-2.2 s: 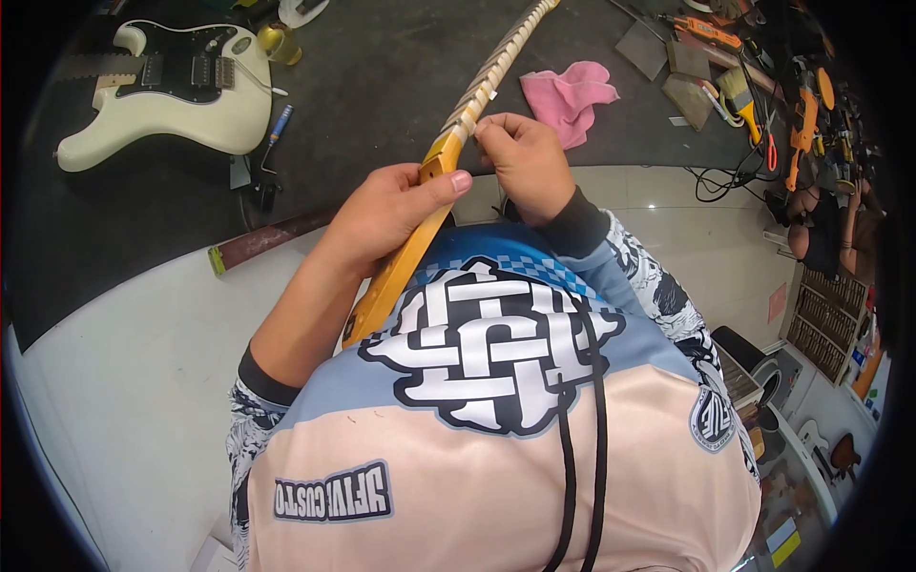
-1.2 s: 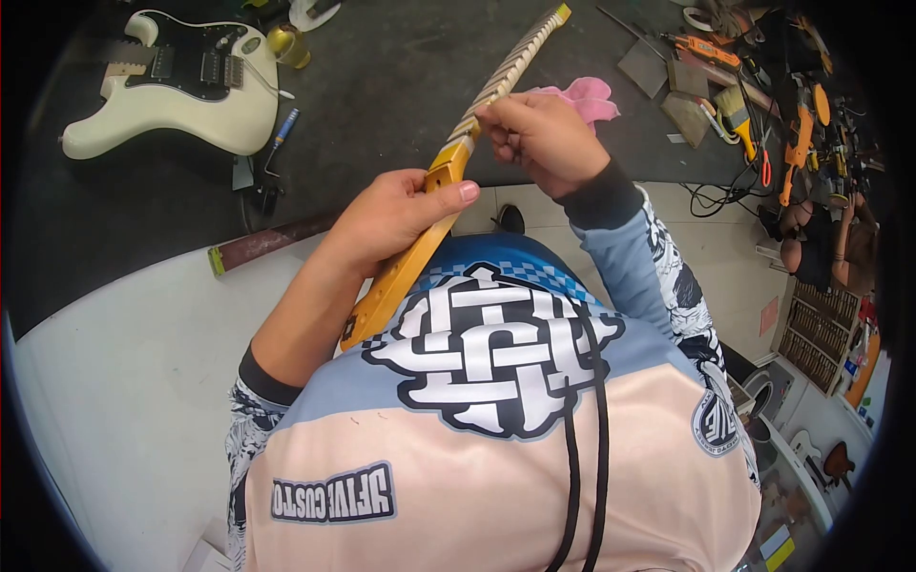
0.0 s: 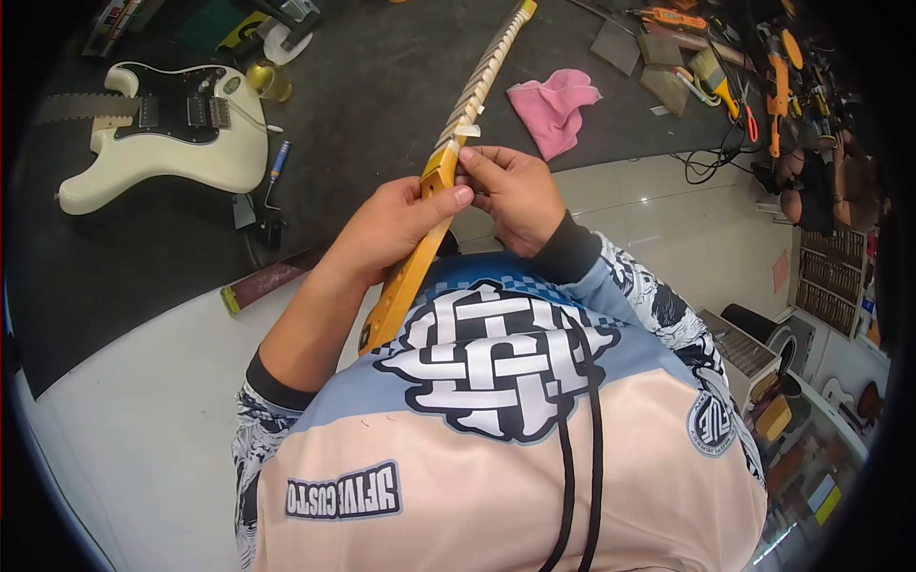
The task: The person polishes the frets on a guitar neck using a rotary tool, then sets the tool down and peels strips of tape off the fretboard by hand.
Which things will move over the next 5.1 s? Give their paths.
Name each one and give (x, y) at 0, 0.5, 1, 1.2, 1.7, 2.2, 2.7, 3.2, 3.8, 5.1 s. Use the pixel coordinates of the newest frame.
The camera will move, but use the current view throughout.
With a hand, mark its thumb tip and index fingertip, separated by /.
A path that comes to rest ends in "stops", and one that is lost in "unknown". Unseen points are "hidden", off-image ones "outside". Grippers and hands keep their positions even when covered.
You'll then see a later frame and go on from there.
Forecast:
yellow maple guitar neck: (448, 149) (444, 142) (449, 149) (452, 148) (453, 159) (440, 153) (414, 150) (384, 154) (415, 154) (412, 154)
white masking tape strip: (451, 144) (444, 148) (456, 150) (458, 155) (466, 171) (449, 170) (408, 158) (368, 149) (380, 134) (413, 145)
left hand: (467, 190)/(454, 209) (462, 194)/(449, 209) (478, 202)/(458, 214) (482, 210)/(453, 213) (471, 245)/(417, 218) (447, 236)/(404, 211) (423, 231)/(388, 209) (382, 227)/(358, 197) (387, 232)/(371, 197) (374, 204)/(369, 185)
right hand: (467, 148)/(453, 157) (480, 156)/(462, 165) (468, 155)/(460, 165) (471, 156)/(467, 173) (486, 164)/(478, 179) (479, 178)/(454, 155) (445, 150)/(425, 147) (384, 128)/(374, 129) (371, 110)/(365, 110) (429, 132)/(413, 124)

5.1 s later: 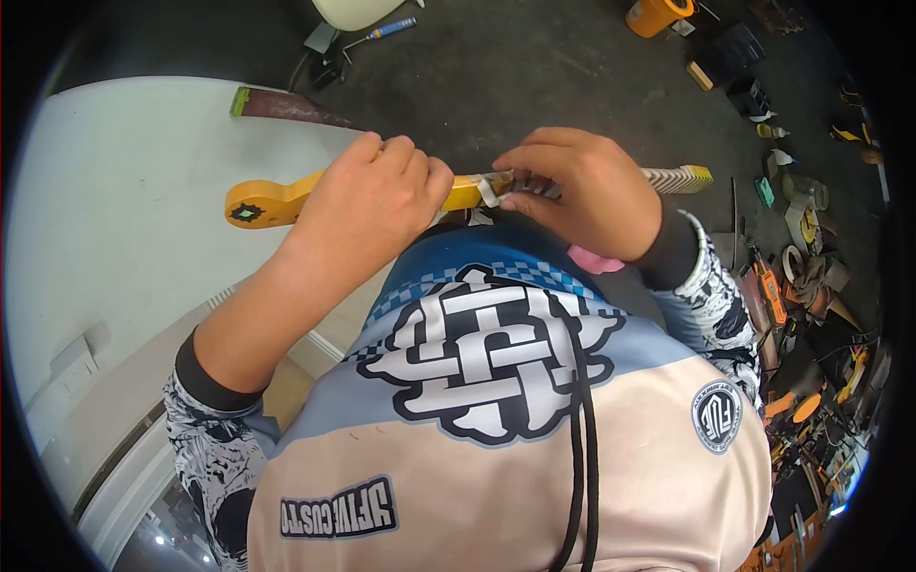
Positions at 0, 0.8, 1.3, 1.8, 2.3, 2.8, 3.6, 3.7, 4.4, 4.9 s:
yellow maple guitar neck: (479, 189) (435, 186) (443, 186) (445, 192) (431, 181) (434, 177) (466, 156) (476, 158) (489, 149) (481, 152)
white masking tape strip: (488, 192) (438, 180) (449, 169) (436, 160) (425, 180) (429, 159) (656, 120) (710, 173) (625, 322) (610, 340)
left hand: (405, 191)/(418, 173) (383, 186)/(386, 170) (380, 187)/(393, 170) (382, 193)/(392, 174) (373, 188)/(386, 165) (374, 177)/(387, 159) (378, 166)/(391, 147) (379, 176)/(394, 150) (378, 178)/(395, 141) (374, 180)/(390, 140)
right hand: (512, 199)/(510, 174) (462, 169)/(465, 166) (466, 150)/(479, 163) (460, 142)/(460, 131) (451, 177)/(449, 166) (444, 156)/(458, 163) (671, 136)/(674, 125) (715, 182)/(722, 179) (614, 328)/(624, 322) (602, 343)/(621, 333)

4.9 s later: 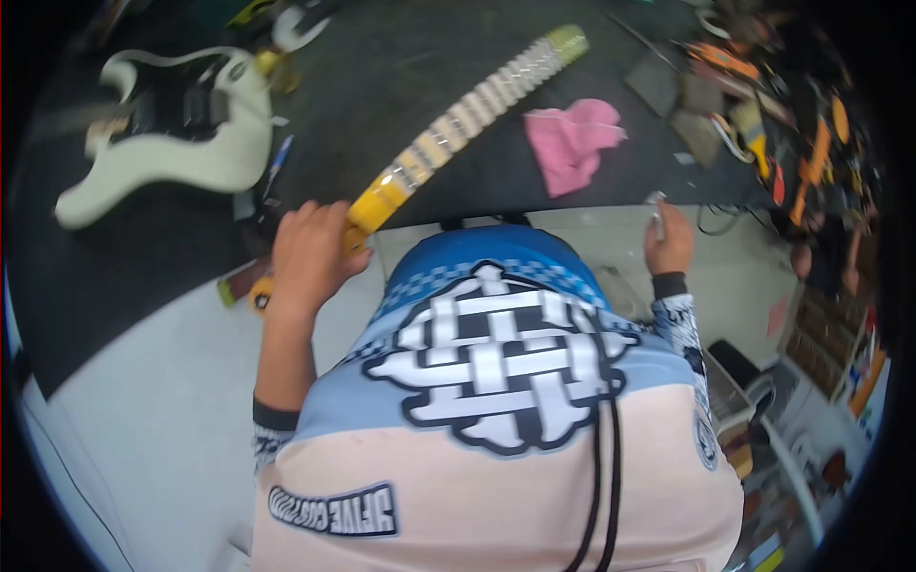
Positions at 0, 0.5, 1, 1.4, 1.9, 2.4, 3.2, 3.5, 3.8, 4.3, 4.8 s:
yellow maple guitar neck: (418, 162) (406, 176) (405, 166) (435, 145) (431, 128) (443, 131) (444, 124) (444, 130) (443, 124) (441, 127) (436, 121)
white masking tape strip: (657, 212) (667, 180) (656, 187) stops
white masking tape strip: hidden hidden hidden (463, 106) (466, 88) (474, 89) (479, 87) (480, 88) (477, 85) (477, 91) (466, 83)
left hand: (362, 255)/(345, 214) (360, 256)/(345, 213) (384, 229)/(383, 242) (427, 176)/(419, 235) (451, 174)/(422, 216) (472, 179)/(438, 216) (472, 164)/(440, 211) (475, 175)/(443, 212) (472, 173)/(441, 209) (471, 175)/(444, 211) (467, 164)/(436, 227)
right hand: (655, 222)/(660, 200) (665, 182)/(674, 158) (529, 181)/(521, 154) (484, 135)/(479, 105) (490, 118)/(475, 88) (502, 120)/(487, 92) (503, 117)/(490, 93) (503, 103)/(487, 88) (514, 109)/(506, 84) (505, 116)/(489, 92) (510, 96)/(506, 69)

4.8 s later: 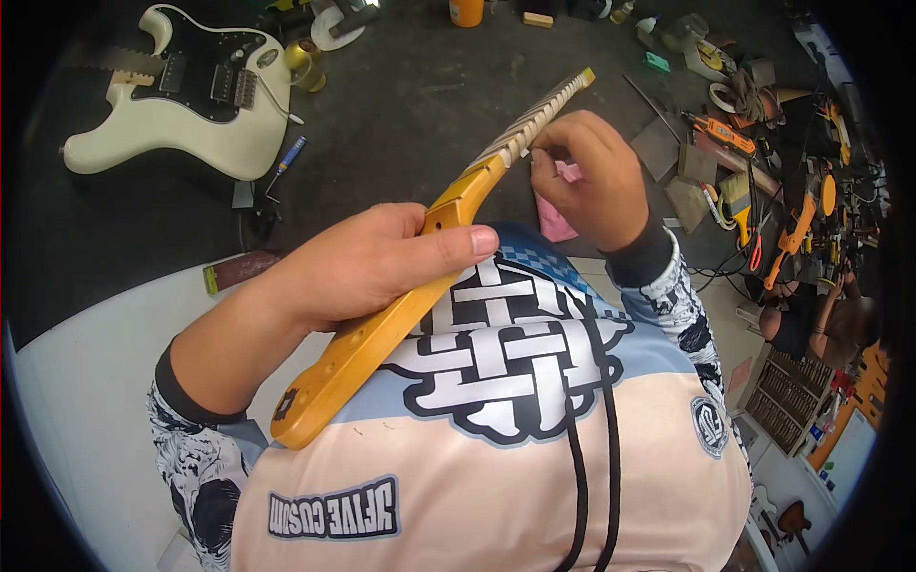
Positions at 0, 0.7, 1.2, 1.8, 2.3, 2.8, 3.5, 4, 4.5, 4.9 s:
yellow maple guitar neck: (472, 184) (467, 193) (473, 228) (486, 251) (476, 270) (466, 297) (465, 300) (504, 289) (453, 255) (443, 219)
white masking tape strip: (505, 156) (495, 165) (486, 213) (495, 235) (472, 256) (441, 301) (441, 301) (496, 274) (454, 202) (684, 291)
left hand: (498, 237)/(450, 272) (488, 256)/(434, 271) (488, 316)/(419, 282) (482, 350)/(419, 289) (455, 365)/(421, 314) (440, 372)/(416, 348) (411, 351)/(407, 338) (440, 339)/(443, 323) (387, 295)/(386, 281) (380, 293)/(373, 252)
right hand: (533, 163)/(537, 141) (523, 179)/(523, 162) (540, 210)/(522, 182) (535, 239)/(533, 224) (513, 221)/(505, 210) (464, 241)/(446, 235) (433, 246)/(433, 232) (459, 228)/(462, 208) (470, 149)/(484, 137) (697, 289)/(695, 288)

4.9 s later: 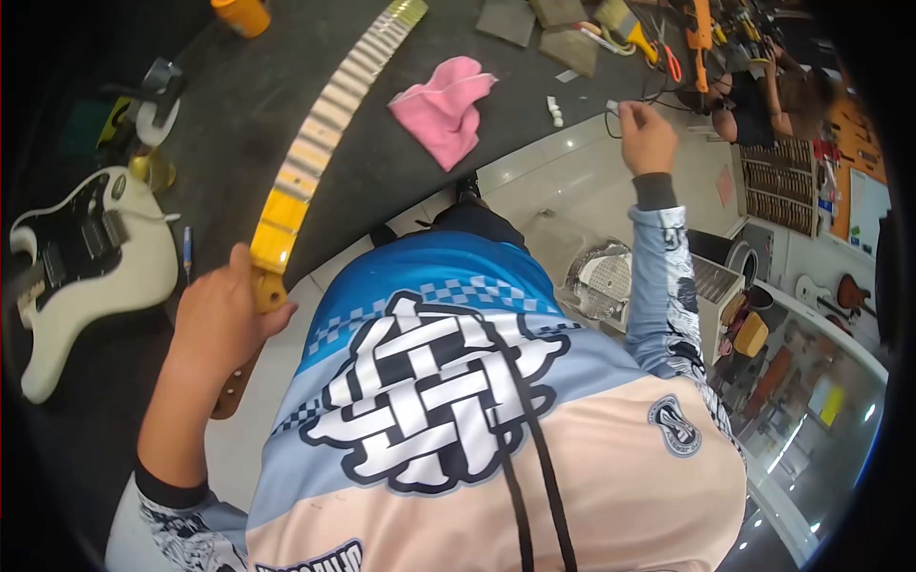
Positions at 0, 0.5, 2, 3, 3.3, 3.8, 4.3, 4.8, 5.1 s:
yellow maple guitar neck: (293, 193) (305, 179) (306, 187) (287, 134) (300, 112) (304, 124) stops
white masking tape strip: (613, 112) (549, 105) (547, 103) (527, 95) (517, 92) stops
white masking tape strip: hidden hidden hidden (295, 98) (313, 78) (323, 80) (323, 83) (319, 84) (327, 83)
left hand: (280, 311)/(243, 271) (274, 309)/(247, 257) (321, 312)/(274, 284) (249, 225)/(306, 248) (260, 175)/(327, 228) (322, 153)/(348, 222) (315, 141)/(346, 216) (323, 151)/(350, 219) (324, 141)/(354, 208)
right hand: (625, 103)/(624, 106) (543, 122)/(549, 107) (553, 115)/(551, 103) (495, 75)/(491, 54) (355, 90)/(331, 64) (354, 91)/(332, 72) (355, 91)/(333, 71) (343, 80)/(326, 70) (361, 86)/(337, 68)

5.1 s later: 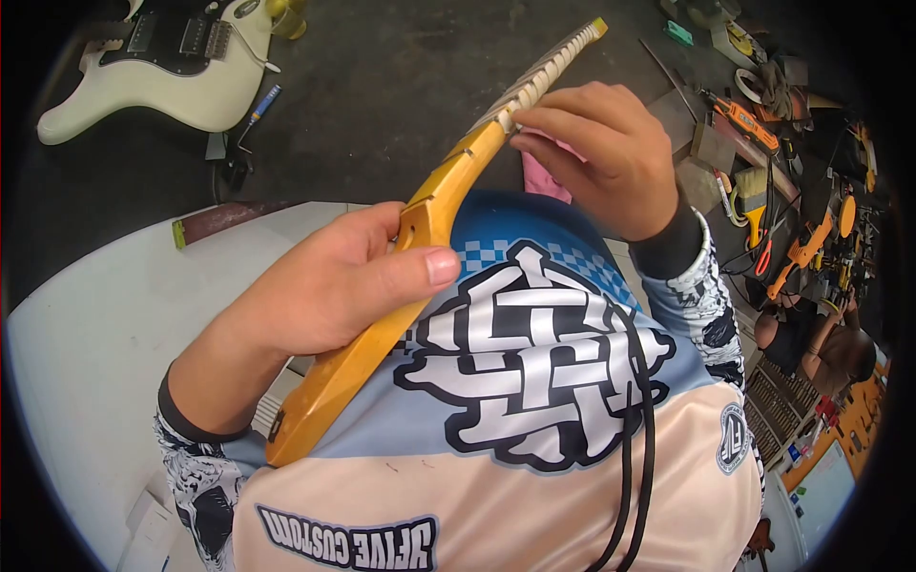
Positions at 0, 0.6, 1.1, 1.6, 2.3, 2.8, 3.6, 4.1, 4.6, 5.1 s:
yellow maple guitar neck: (458, 172) (446, 184) (458, 183) (444, 197) (485, 245) (502, 251) (496, 186) (477, 190) (453, 193) (445, 185)
white masking tape strip: (505, 122) (499, 128) (508, 145) (480, 156) (493, 168) (490, 177) (686, 224) (632, 218) (625, 215) (627, 210)
left hand: (475, 254)/(448, 258) (460, 267)/(453, 266) (448, 319)/(399, 252) (410, 327)/(358, 240) (416, 364)/(394, 308) (429, 367)/(412, 313) (443, 340)/(394, 259) (440, 336)/(391, 256) (419, 325)/(380, 258) (424, 296)/(398, 243)
right hand: (529, 147)/(524, 120) (523, 146)/(521, 128) (560, 163)/(560, 141) (532, 160)/(515, 134) (501, 142)/(488, 119) (446, 129)/(452, 115) (687, 236)/(693, 234) (623, 235)/(631, 225) (618, 236)/(627, 211) (610, 230)/(636, 206)

